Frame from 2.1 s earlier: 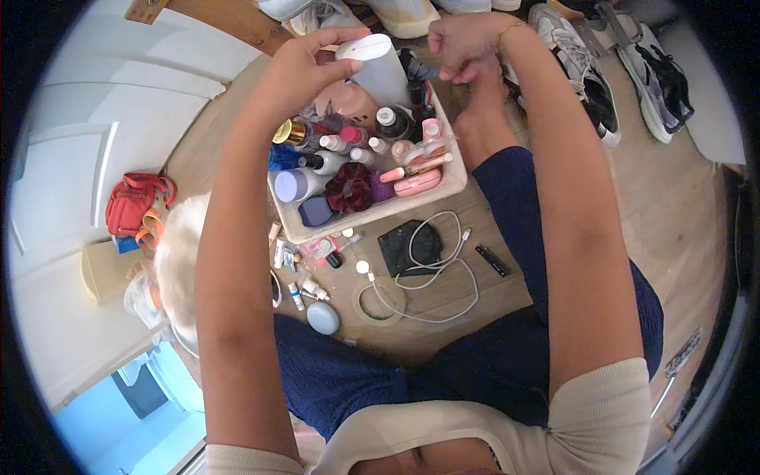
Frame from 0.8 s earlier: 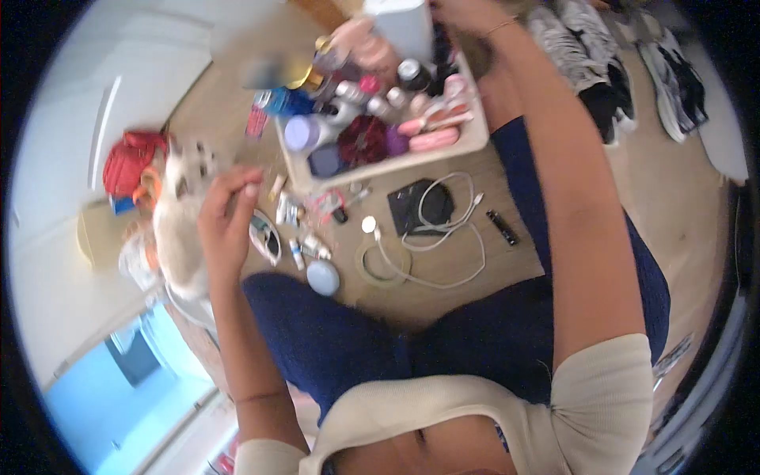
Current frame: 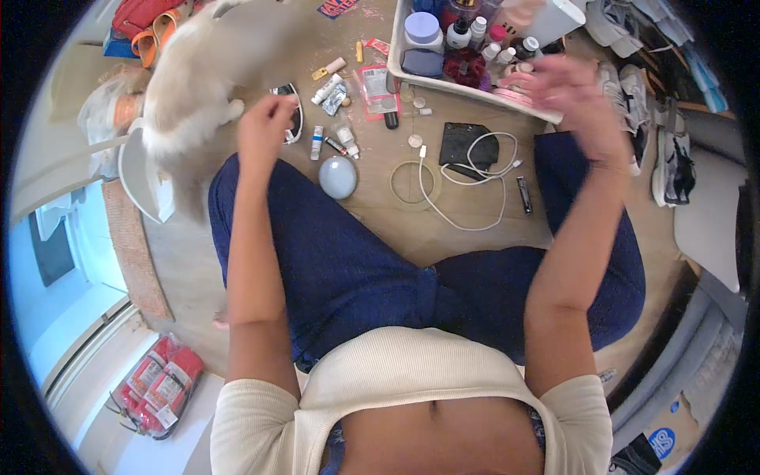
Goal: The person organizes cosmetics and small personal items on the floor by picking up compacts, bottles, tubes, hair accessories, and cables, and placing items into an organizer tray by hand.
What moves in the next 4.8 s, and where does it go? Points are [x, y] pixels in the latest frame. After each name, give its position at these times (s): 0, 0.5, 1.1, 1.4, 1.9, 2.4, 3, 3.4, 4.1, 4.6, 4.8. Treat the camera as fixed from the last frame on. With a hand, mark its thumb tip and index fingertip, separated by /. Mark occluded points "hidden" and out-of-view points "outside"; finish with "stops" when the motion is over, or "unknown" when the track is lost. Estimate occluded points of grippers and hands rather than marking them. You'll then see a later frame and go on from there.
small black bottle: [391, 119] [373, 109] [348, 98] [335, 92] [252, 101] [258, 95] [265, 88] [268, 85] [288, 96] [303, 105] [308, 93]
small clear cosmetic tube: [419, 112] [431, 124] [482, 85] [473, 64] hidden hidden hidden hidden hidden hidden hidden
gold tag with cord: [319, 74] [319, 74] [319, 74] [319, 74] [319, 74] [319, 74] [319, 74] [317, 73] [313, 93] [329, 80] [332, 55]
left hand: [292, 106]/[292, 107] [386, 129]/[395, 122] [368, 93]/[373, 100] [350, 88]/[349, 78] [242, 85]/[249, 90] [240, 80]/[255, 88] [266, 83]/[267, 84] [261, 77]/[265, 80] [303, 94]/[306, 106] [289, 84]/[297, 98] [271, 80]/[276, 67]
right hand: [550, 94]/[535, 69] [436, 130]/[442, 121] [498, 87]/[502, 82] [478, 67]/[482, 58] [475, 66]/[475, 64] [349, 106]/[368, 96] [317, 70]/[322, 67] [321, 70]/[323, 68] [321, 89]/[310, 74] [345, 66]/[338, 75] [354, 33]/[344, 45]

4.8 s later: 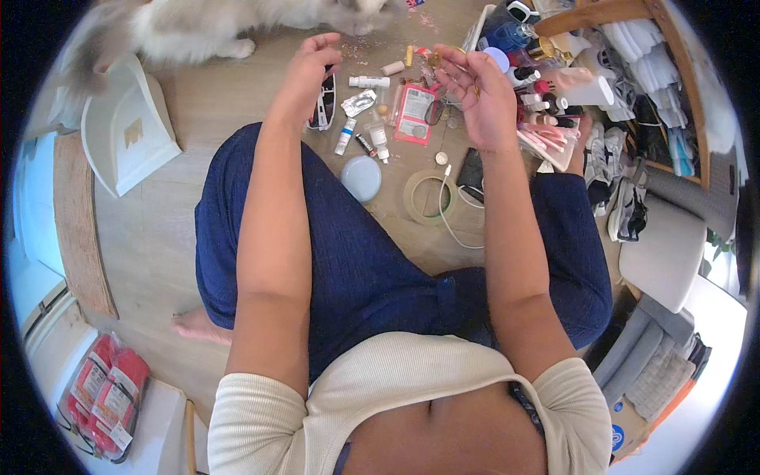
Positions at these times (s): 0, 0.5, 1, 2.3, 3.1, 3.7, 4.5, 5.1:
small black bottle: [350, 80] [357, 57] [393, 20] stops
gold tag with cord: [432, 58] hidden hidden hidden hidden hidden [354, 65] [354, 65]
small white cylindrical bottle: [369, 82] [369, 82] [379, 81] [408, 88] [505, 85] stops
left hand: [340, 52]/[343, 41] [347, 67]/[348, 39] [360, 79]/[367, 66] [415, 95]/[419, 90] [392, 70]/[389, 67] [392, 68]/[387, 65] [351, 82]/[370, 75] [365, 73]/[365, 60]
right hand: [477, 54]/[462, 59] [402, 50]/[401, 47] [403, 68]/[407, 61] [436, 98]/[438, 77] [512, 89]/[516, 81] [511, 89]/[517, 80] [415, 115]/[411, 100] [380, 152]/[395, 144]

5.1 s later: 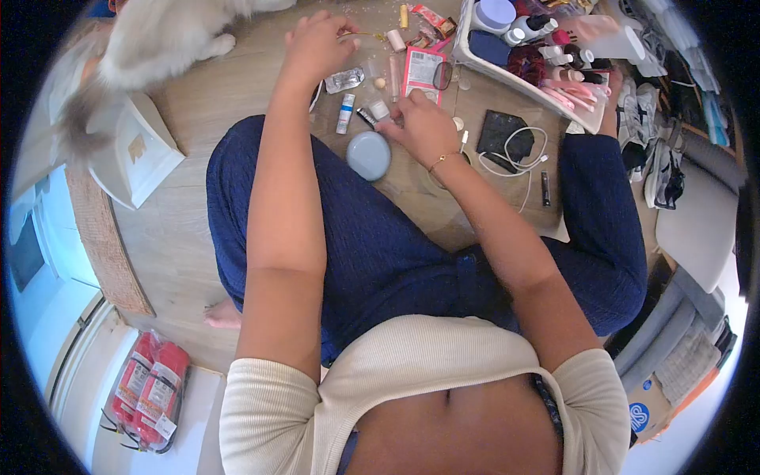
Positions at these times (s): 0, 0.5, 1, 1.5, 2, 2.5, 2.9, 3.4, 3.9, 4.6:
clear bottle with white nozzle: [381, 113] [420, 98] [423, 80] [407, 55] [373, 11] [580, 75] hidden hidden hidden hidden
pink sachet: [424, 74] [424, 74] [424, 74] [424, 74] [424, 74] [424, 74] [424, 74] [424, 74] [427, 88] [431, 101]
left hand: [352, 44]/[350, 30] [365, 35]/[360, 23] [410, 84]/[424, 68] [394, 64]/[408, 41] [366, 20]/[369, 8] [450, 48]/[454, 35] outside [404, 57]/[411, 43] [415, 66]/[419, 43] [404, 87]/[391, 73]
right hand: [383, 127]/[399, 115] [433, 97]/[405, 104] [428, 102]/[413, 112] [427, 116]/[440, 90] [431, 158]/[424, 135] [588, 86]/[596, 81] [567, 70]/[568, 68] [521, 82]/[524, 77] [465, 122]/[465, 118] [453, 105]/[450, 119]

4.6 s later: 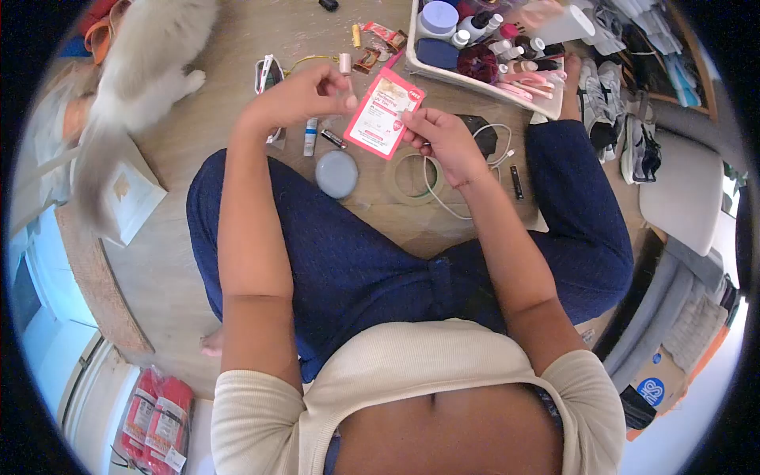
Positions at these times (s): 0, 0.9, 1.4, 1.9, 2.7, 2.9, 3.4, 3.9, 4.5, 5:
pink sachet: [385, 114] [399, 105] [378, 94] stops
white and blue inhaler stick: [310, 137] [308, 138] [318, 139] [365, 114] [511, 62] [504, 62] hidden hidden hidden hidden
black and silver battery: [334, 139] [334, 139] [334, 139] [334, 139] [334, 139] [334, 139] [334, 139] [334, 139] [336, 127] [375, 132]
left hand: [356, 104]/[345, 93] [304, 131]/[284, 122] [325, 126]/[311, 125] [354, 108]/[361, 105] [337, 57]/[337, 57] [330, 53]/[329, 53] [323, 57]/[320, 49] [321, 108]/[311, 100] [309, 43]/[304, 44] [322, 110]/[305, 89]
right hand: [405, 114]/[405, 128] [410, 113]/[419, 113] [395, 141]/[401, 136] [372, 131]/[380, 110] [511, 62]/[517, 52] [506, 64]/[515, 56] [506, 62]/[509, 54] [428, 99]/[430, 89] [344, 146]/[356, 135] [386, 138]/[389, 127]

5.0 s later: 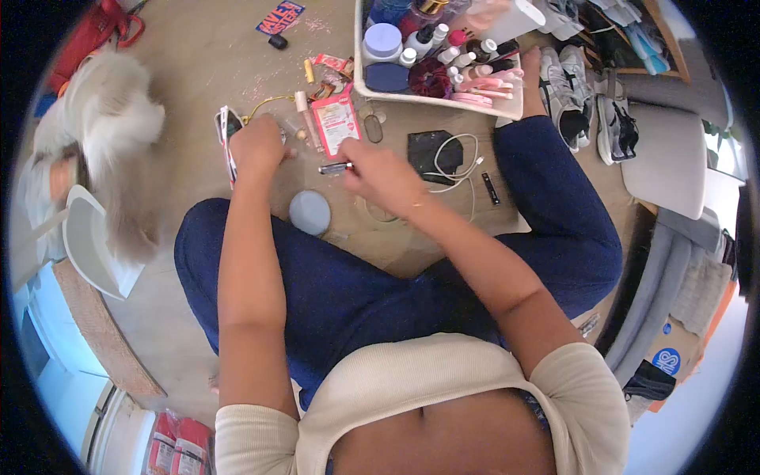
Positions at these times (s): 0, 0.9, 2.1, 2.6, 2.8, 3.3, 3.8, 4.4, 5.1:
round light blue compact: [310, 213] [310, 213] [306, 221] [395, 150] [392, 156] [467, 120] [535, 97] [506, 97] [507, 95]
dark red velvet scrunchie: [429, 78] [429, 78] [429, 78] [429, 78] [429, 78] [429, 78] hidden hidden [451, 94]
left hand: [285, 152]/[266, 134] [271, 116]/[258, 107] [254, 85]/[253, 91] [402, 141]/[397, 138] [393, 131]/[388, 136] [445, 83]/[436, 81] [460, 87]/[459, 81] [450, 81]/[460, 84] [450, 86]/[458, 83]
right hand: [347, 172]/[348, 161] [464, 92]/[467, 86] [325, 225]/[306, 200] [418, 130]/[410, 127] [408, 159]/[403, 166] [492, 133]/[493, 112] [549, 114]/[555, 92] [524, 112]/[526, 89] [522, 110]/[526, 88]

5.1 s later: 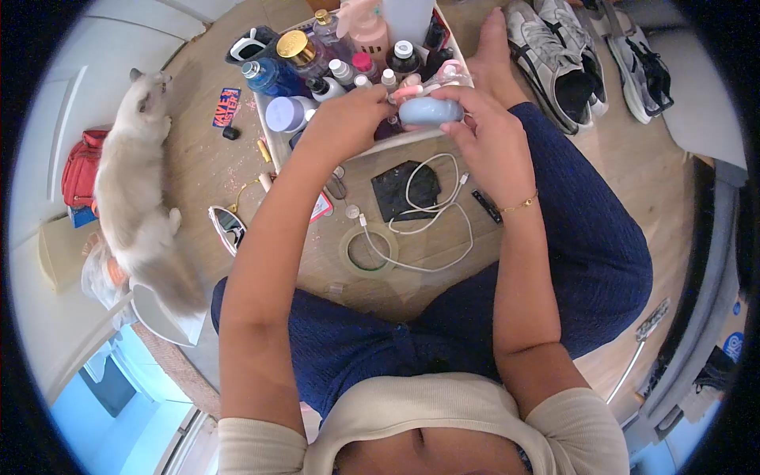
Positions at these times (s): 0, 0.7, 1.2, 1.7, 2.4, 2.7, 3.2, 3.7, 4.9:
round light blue compact: [430, 112] [414, 117] [376, 129] stops
purple crocheted toy: hidden [368, 105] [354, 102] [360, 102] [361, 120] [364, 107] [355, 112] stops
dark red velvet scrunchie: [387, 126] [347, 126] [335, 128] [337, 129] [339, 129] [342, 119] [339, 131] stops
left hand: [374, 123]/[385, 114] [349, 104]/[357, 93] [332, 102]/[337, 88] [331, 105]/[339, 88] [340, 142]/[333, 125] [335, 149]/[340, 135] [192, 235]/[190, 227] [220, 237]/[225, 240] [212, 235]/[211, 233]
right hand: [451, 125]/[445, 93] [435, 133]/[424, 102] [392, 131]/[378, 116] [413, 105]/[409, 99] [361, 137]/[360, 101] [356, 127]/[381, 106] [376, 130]/[382, 109] [344, 209]/[345, 190] [289, 243]/[295, 239]

